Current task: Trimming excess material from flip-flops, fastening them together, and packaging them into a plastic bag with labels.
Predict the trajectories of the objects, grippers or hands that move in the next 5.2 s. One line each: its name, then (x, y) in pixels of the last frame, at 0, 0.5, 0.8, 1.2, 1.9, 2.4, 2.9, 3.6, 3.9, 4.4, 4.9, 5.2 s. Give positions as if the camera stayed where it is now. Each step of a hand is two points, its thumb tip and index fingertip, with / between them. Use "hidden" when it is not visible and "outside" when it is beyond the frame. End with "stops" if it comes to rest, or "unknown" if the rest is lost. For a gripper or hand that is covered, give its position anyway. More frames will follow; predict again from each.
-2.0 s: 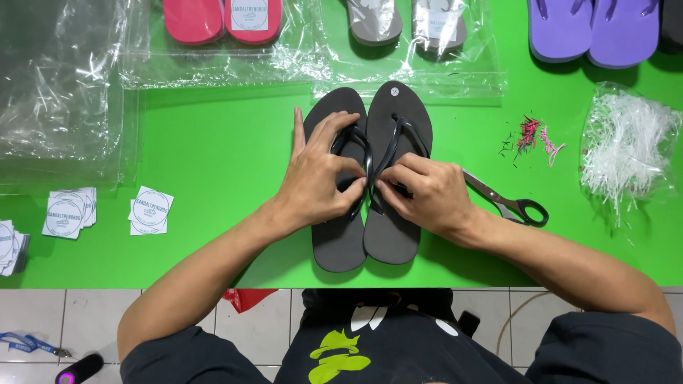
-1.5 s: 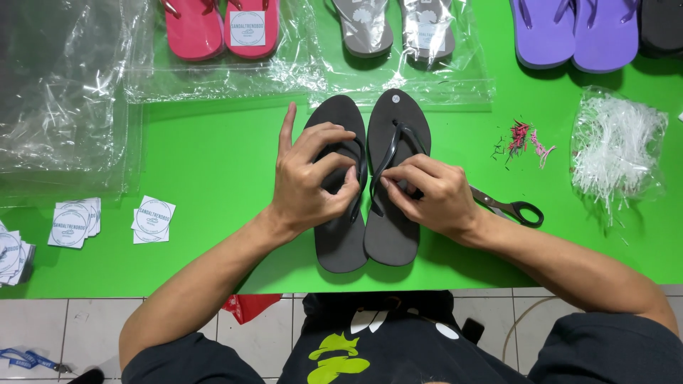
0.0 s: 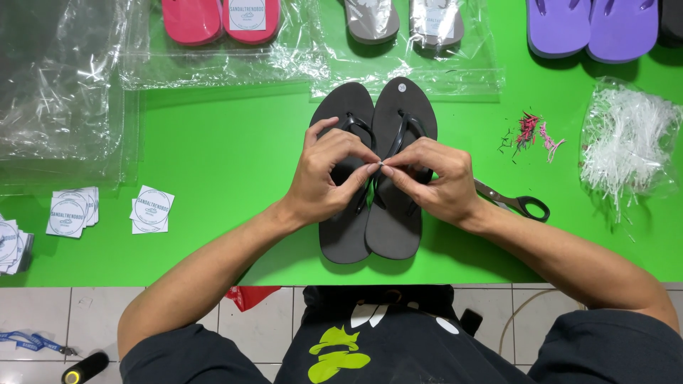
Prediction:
black flip-flop without sticker: (344, 176) (346, 176) (346, 176) (346, 176) (346, 176) (346, 176) (346, 176) (346, 176) (346, 176) (349, 176) (360, 194) (355, 194)
black flip-flop with size sticker: (400, 169) (403, 168) (403, 168) (403, 168) (403, 168) (403, 168) (403, 168) (403, 168) (403, 168) (403, 168) (403, 168) (420, 190)
black-handled scissors: (509, 202) (509, 202) (509, 202) (509, 202) (509, 202) (509, 202) (509, 202) (509, 202) (509, 202) (489, 197) (542, 208) (542, 208)
thin white plastic loop fastener: (381, 163) (380, 168) (380, 168) (380, 171) (380, 168) (381, 164) (379, 171) (379, 173) (375, 216) stops
left hand: (378, 165)/(378, 161) (378, 168)/(376, 168) (379, 168)/(378, 167) (381, 168)/(377, 170) (379, 167)/(378, 167) (379, 168)/(380, 165) (379, 173)/(378, 173) (376, 176)/(377, 175) (366, 168)/(368, 156) (387, 183)/(396, 159) (388, 186)/(395, 160) (343, 160)/(378, 145)
right hand: (386, 166)/(386, 165) (385, 168)/(384, 168) (386, 167)/(386, 167) (387, 167)/(384, 171) (388, 165)/(386, 164) (389, 162)/(389, 162) (386, 168)/(384, 169) (382, 171)/(384, 168) (413, 156)/(406, 144) (487, 205)/(478, 190) (462, 216)/(477, 172) (444, 189)/(434, 148)

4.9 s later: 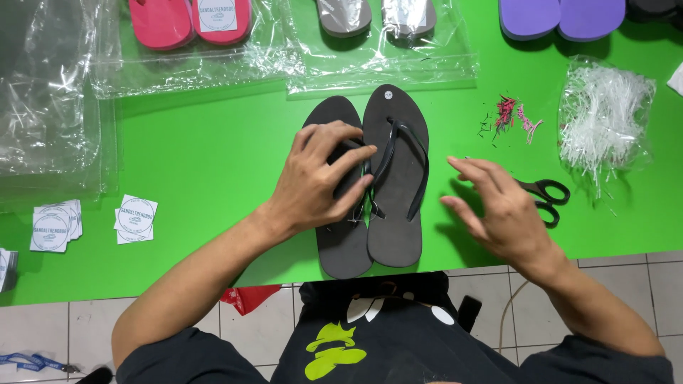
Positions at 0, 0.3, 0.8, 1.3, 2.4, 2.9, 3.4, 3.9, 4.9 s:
black flip-flop without sticker: (340, 188) (337, 189) (337, 194) (336, 194) (335, 193) (335, 193) (335, 193) (335, 193) (338, 204)
clear plastic bag: hidden hidden hidden hidden (22, 111) (82, 94) (194, 62) (342, 86) (366, 93)
left hand: (368, 178)/(372, 151) (323, 156)/(356, 138) (343, 162)/(364, 141) (354, 177)/(372, 151) outside unknown
right hand: (445, 203)/(456, 158) (424, 177)/(412, 137) (415, 180)/(412, 138) (402, 126)/(397, 129) (411, 155)/(386, 132) (407, 150)/(384, 126) (432, 155)/(426, 128) (382, 185)/(371, 160) (357, 209)/(359, 185)

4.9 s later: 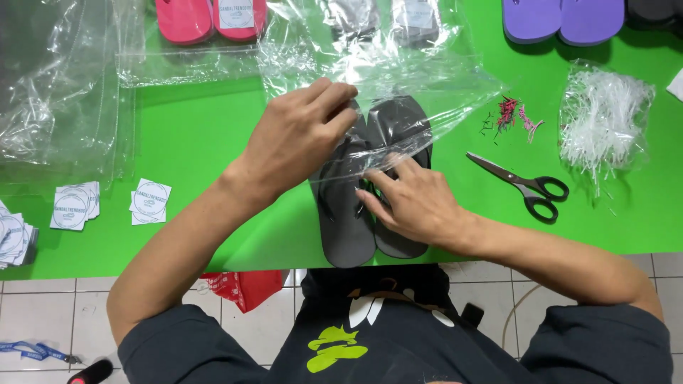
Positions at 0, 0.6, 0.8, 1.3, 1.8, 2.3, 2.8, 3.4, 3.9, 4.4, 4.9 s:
black flip-flop without sticker: (344, 192) (397, 217) (406, 235) (398, 241) (404, 209) (393, 173) (370, 154) (363, 117) (356, 74) (353, 67) (340, 55)
black flip-flop with size sticker: (401, 177) (442, 182) (442, 196) (430, 185) (448, 175) (426, 138) (408, 117) (407, 97) (406, 60) (400, 54) (393, 51)
clear plastic bag: (374, 80) (372, 81) (373, 80) (394, 62) (387, 40) (364, 41) (351, 49) (367, 44) (371, 39) (375, 42) (369, 41)
left hand: (343, 105)/(352, 118) (308, 143)/(340, 125) (319, 155)/(343, 99) (332, 157)/(373, 107) (333, 164)/(373, 102) (323, 168)/(383, 117) (336, 175)/(391, 133) (357, 143)/(303, 68) (335, 133)/(313, 87) (317, 114)/(306, 79) (324, 128)/(271, 77)
right hand: (362, 195)/(365, 173) (426, 212)/(415, 199) (444, 230)/(429, 217) (471, 238)/(450, 216) (436, 195)/(417, 169) (427, 155)/(404, 120) (403, 134)/(389, 107) (397, 104)/(388, 77) (391, 51)/(381, 20) (386, 51)/(376, 19) (365, 71)/(374, 29)

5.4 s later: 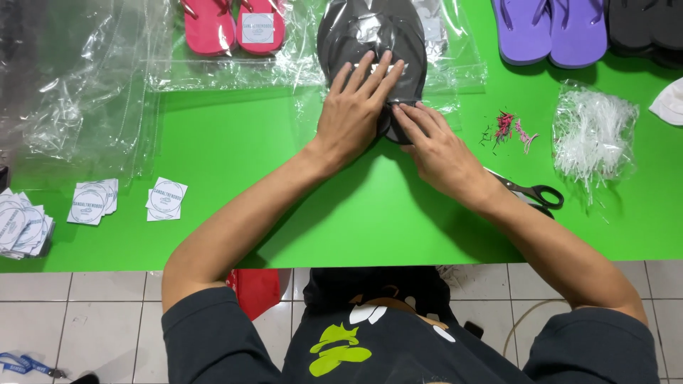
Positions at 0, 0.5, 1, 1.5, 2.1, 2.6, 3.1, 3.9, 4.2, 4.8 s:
black flip-flop without sticker: (350, 59) (350, 56) (346, 75) (352, 72) (350, 54) (343, 59) (345, 60) (343, 70) stops
black flip-flop with size sticker: (403, 59) (406, 55) (398, 69) (400, 61) (399, 45) (394, 51) (404, 54) (407, 65) (409, 62) (407, 58)
clear plastic bag: (377, 64) (381, 67) (369, 74) (374, 66) (387, 92) (388, 99) (395, 101) (387, 106) stops
left hand: (372, 99)/(397, 63) (399, 111)/(420, 93) (355, 137)/(340, 77) (353, 109)/(302, 57) (335, 167)/(331, 117) (317, 103)/(299, 73) (336, 117)/(319, 72) (329, 115)/(310, 73) (328, 116)/(308, 74) (326, 120)/(302, 70)
right hand: (410, 143)/(395, 109) (420, 112)/(412, 103) (383, 141)/(382, 103) (384, 81)/(373, 55) (379, 46)/(377, 14) (397, 57)/(393, 30) (408, 75)/(408, 50) (353, 153)/(357, 106) (353, 143)/(365, 94) (390, 133)/(387, 100)

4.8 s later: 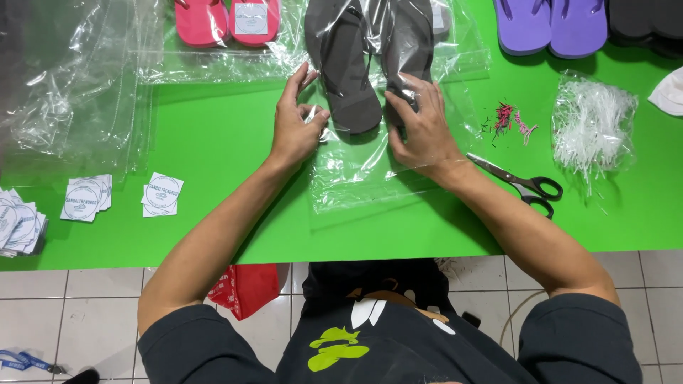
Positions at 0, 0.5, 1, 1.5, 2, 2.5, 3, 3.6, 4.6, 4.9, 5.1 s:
black flip-flop without sticker: (343, 53) (343, 53) (346, 87) (340, 95) stops
black flip-flop with size sticker: (409, 48) (403, 50) (403, 79) (407, 87) stops
clear plastic bag: (388, 98) (386, 103) (381, 127) (373, 130) stops
white square logo label: (162, 193) (162, 193) (162, 193) (162, 193) (162, 193) (162, 193) (177, 196) (233, 206) (183, 200) (169, 178) (192, 161)
white square logo label: (158, 204) (158, 204) (158, 204) (158, 204) (158, 204) hidden hidden (256, 191) (230, 157) stops
left hand: (326, 112)/(301, 61) (320, 114)/(303, 66) (362, 122)/(342, 62) (420, 102)/(419, 56) (350, 270)/(358, 199) (213, 204)/(205, 184) (183, 191)/(183, 188) (265, 250)/(255, 204) (191, 183)/(181, 169) (173, 155)/(163, 158) (183, 138)/(176, 141)
right hand: (391, 125)/(388, 92) (381, 202)/(376, 151) (418, 230)/(415, 219) (415, 237)/(424, 179) (453, 262)/(455, 223) (451, 262)/(451, 226) (451, 256)/(451, 224) (451, 254)/(451, 225) (449, 251)/(449, 223) (447, 252)/(447, 223) (453, 261)/(454, 217)

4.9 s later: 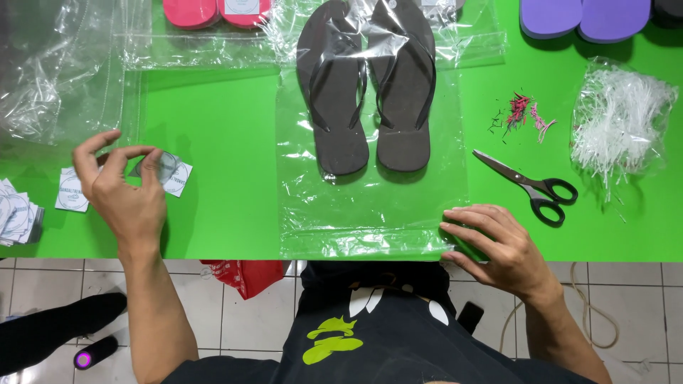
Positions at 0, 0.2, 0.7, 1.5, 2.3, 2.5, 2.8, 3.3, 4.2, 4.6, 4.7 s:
white square logo label: (158, 167) (178, 153) (346, 142) (470, 190) (389, 234) (387, 184) (396, 156) (404, 150) (403, 146) stops
left hand: (158, 147)/(146, 150) (162, 132)/(154, 135) (338, 150)/(340, 121) (365, 221)/(361, 210) (366, 181)/(378, 180) (367, 181)/(385, 183) (368, 184)/(387, 186) (365, 188)/(383, 186) (360, 197)/(383, 195) (356, 250)/(367, 219) (324, 288)/(343, 214)
right hand: (442, 256)/(443, 226) (447, 266)/(450, 220) (424, 203)/(435, 182) (471, 201)/(490, 194) (406, 241)/(400, 231) (394, 211)/(394, 181) (397, 183)/(403, 162) (373, 201)/(394, 157) (369, 213)/(396, 154) (429, 279)/(430, 246) (469, 263)/(456, 220)

